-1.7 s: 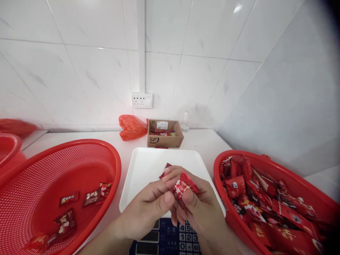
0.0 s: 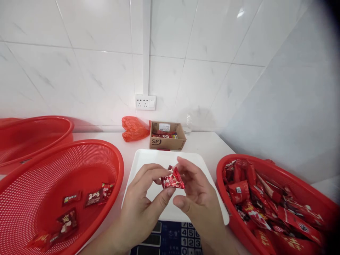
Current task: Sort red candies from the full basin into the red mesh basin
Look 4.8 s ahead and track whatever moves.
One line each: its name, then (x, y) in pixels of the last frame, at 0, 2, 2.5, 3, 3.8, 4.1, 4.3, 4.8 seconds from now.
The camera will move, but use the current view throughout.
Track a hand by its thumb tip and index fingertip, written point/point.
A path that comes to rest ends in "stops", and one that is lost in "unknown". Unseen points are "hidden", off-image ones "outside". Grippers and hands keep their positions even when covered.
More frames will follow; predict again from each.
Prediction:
small red candy with white print: (173, 181) (182, 193) stops
red cartoon snack pouch: hidden hidden hidden (247, 187) (162, 174) (162, 172) (158, 170) (158, 174)
flat red milk candy packet: hidden hidden hidden (273, 183) (190, 164) (171, 167) (165, 162) (168, 169)
small red wrapped candy: hidden hidden hidden hidden hidden hidden (176, 165) (180, 173)
left hand: (171, 186)/(174, 178) (177, 201)/(171, 176) (178, 198)/(174, 177) (184, 203)/(181, 178) (166, 173)/(160, 157) (180, 171)/(172, 160) (166, 162)/(163, 159) (173, 173)/(169, 163)
right hand: (172, 197)/(177, 163) (227, 204)/(226, 198) (234, 206)/(232, 203) (253, 177)/(249, 168) (185, 167)/(180, 160) (182, 171)/(171, 160) (177, 171)/(169, 158) (173, 179)/(171, 160)

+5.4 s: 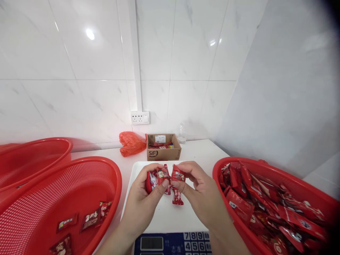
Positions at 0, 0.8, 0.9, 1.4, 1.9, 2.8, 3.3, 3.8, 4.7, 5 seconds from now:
red cartoon snack pouch: (154, 181) (153, 185) (156, 184) (155, 179) (156, 178) (159, 186) (170, 180) (183, 190) (183, 192) (182, 193)
flat red milk candy packet: (163, 175) (167, 179) (167, 184) outside outside (201, 223) hidden hidden hidden hidden
small red wrapped candy: (178, 175) (187, 167) (186, 167) (181, 180) (181, 180) (181, 180) hidden hidden hidden hidden
left hand: (166, 178)/(162, 169) (167, 180)/(162, 179) (168, 180)/(163, 181) (160, 174)/(158, 173) (160, 177)/(160, 173) (156, 175)/(154, 165) (156, 179)/(159, 167) (167, 180)/(171, 178) (179, 203)/(177, 180) (183, 200)/(181, 187)
right hand: (173, 177)/(172, 171) (185, 168)/(179, 160) (186, 168)/(179, 161) (194, 180)/(186, 169) outside (204, 215)/(203, 218) (183, 175)/(173, 174) (194, 227)/(172, 169) (172, 200)/(174, 189) (173, 198)/(175, 191)

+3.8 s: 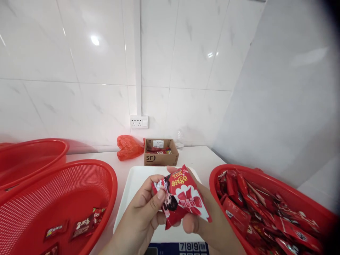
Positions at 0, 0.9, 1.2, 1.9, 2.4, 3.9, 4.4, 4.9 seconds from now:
red cartoon snack pouch: (180, 196) (179, 198) (179, 199) (173, 194) (169, 193) (169, 202) (167, 209) (172, 211)
left hand: (164, 185)/(168, 183) (175, 210)/(174, 186) (179, 206)/(177, 193) (170, 199)/(165, 174) (171, 207)/(164, 175) (155, 193)/(151, 193) (149, 191)/(149, 203) (194, 248)/(168, 174)
right hand: (189, 233)/(169, 174) (168, 205)/(170, 195) (169, 204)/(171, 197) (174, 199)/(173, 204) (175, 199)/(171, 190) (182, 202)/(175, 188) (182, 210)/(176, 198) (181, 212)/(175, 196)

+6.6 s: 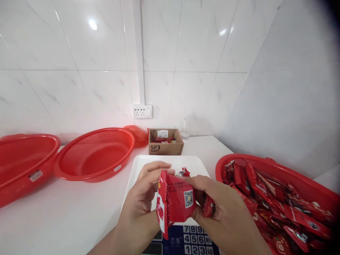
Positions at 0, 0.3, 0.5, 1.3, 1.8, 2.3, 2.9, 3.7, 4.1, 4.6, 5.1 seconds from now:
red cartoon snack pouch: (175, 200) (173, 193) (174, 189) (179, 184) (184, 179) (180, 182) (154, 166) (146, 171) (141, 174) stops
flat red milk candy packet: (209, 206) (208, 199) (204, 199) hidden hidden hidden (203, 176) (173, 175) (173, 190) (170, 186) (171, 186)
left hand: (182, 206)/(174, 175) (173, 191)/(174, 170) (172, 190)/(181, 173) (174, 192)/(178, 177) (179, 200)/(169, 162) (167, 190)/(167, 163) (150, 171)/(150, 161) (168, 175)/(172, 181) (182, 201)/(186, 182) (177, 190)/(179, 181) (166, 190)/(178, 172)
right hand: (185, 199)/(174, 189) (183, 191)/(174, 173) (177, 196)/(172, 164) (167, 195)/(168, 170) (193, 186)/(174, 166) (177, 187)/(173, 176) (184, 171)/(181, 154) (178, 180)/(174, 176) (178, 182)/(184, 200) (177, 181)/(173, 180) (169, 194)/(167, 181)

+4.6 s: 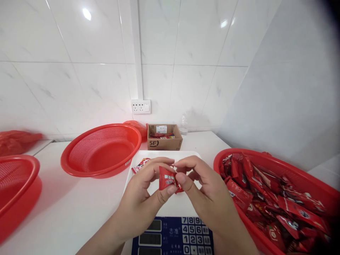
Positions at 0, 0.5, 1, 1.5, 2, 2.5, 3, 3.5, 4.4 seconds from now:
flat red milk candy packet: (168, 179) (170, 179) (174, 185) (170, 181) (168, 191) stops
small red wrapped candy: hidden hidden hidden hidden (182, 170) (177, 176) stops
long orange-red snack stick packet: hidden hidden hidden hidden hidden hidden (238, 192) (239, 193) (190, 213)
left hand: (175, 183)/(178, 174) (164, 183)/(177, 165) (173, 192)/(170, 161) (124, 170)/(105, 151) (101, 169)/(70, 144) (100, 162)/(75, 141) (132, 167)/(119, 143) (140, 171)/(132, 148) (175, 192)/(174, 203)
right hand: (176, 174)/(172, 173) (168, 187)/(166, 175) (164, 195)/(164, 180) (166, 185)/(160, 171) (177, 173)/(178, 162) (235, 195)/(223, 190) (236, 205)/(238, 207) (238, 193)/(237, 197) (187, 195)/(173, 220)

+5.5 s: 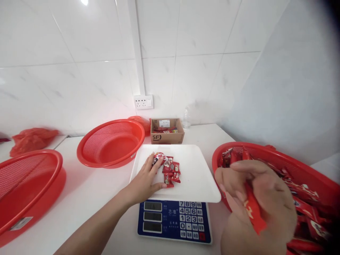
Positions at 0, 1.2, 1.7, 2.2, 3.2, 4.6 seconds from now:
red cartoon snack pouch: (159, 159) (161, 160) (140, 147) (123, 159) stops
long orange-red snack stick packet: (253, 209) hidden (254, 207) (243, 201) (226, 192) (226, 194)
left hand: (165, 183)/(163, 158) (160, 166)/(159, 150) (141, 151)/(142, 142) (159, 181)/(164, 171) (157, 176)/(163, 175) (149, 161)/(149, 159)

